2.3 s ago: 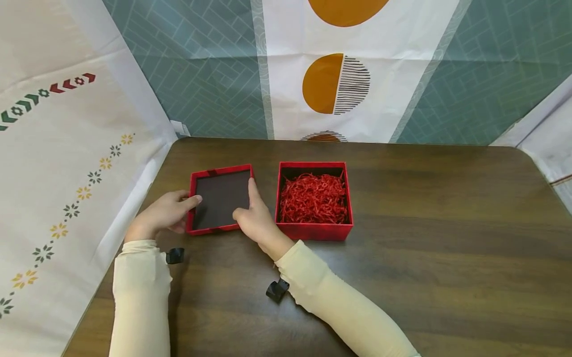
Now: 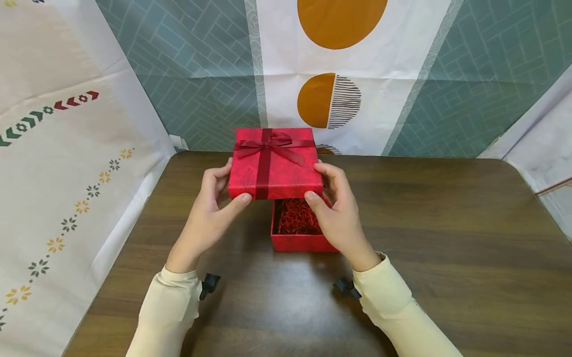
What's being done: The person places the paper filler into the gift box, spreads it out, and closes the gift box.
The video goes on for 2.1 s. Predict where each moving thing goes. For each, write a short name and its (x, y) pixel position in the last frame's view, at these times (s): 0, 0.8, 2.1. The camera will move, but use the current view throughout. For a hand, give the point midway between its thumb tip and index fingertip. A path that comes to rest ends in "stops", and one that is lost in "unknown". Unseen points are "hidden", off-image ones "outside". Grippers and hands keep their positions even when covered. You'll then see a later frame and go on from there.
red gift box lid with ribbon bow: (275, 162) (310, 194) hidden
left hand: (237, 184) (273, 219) unknown
right hand: (307, 182) (334, 216) unknown

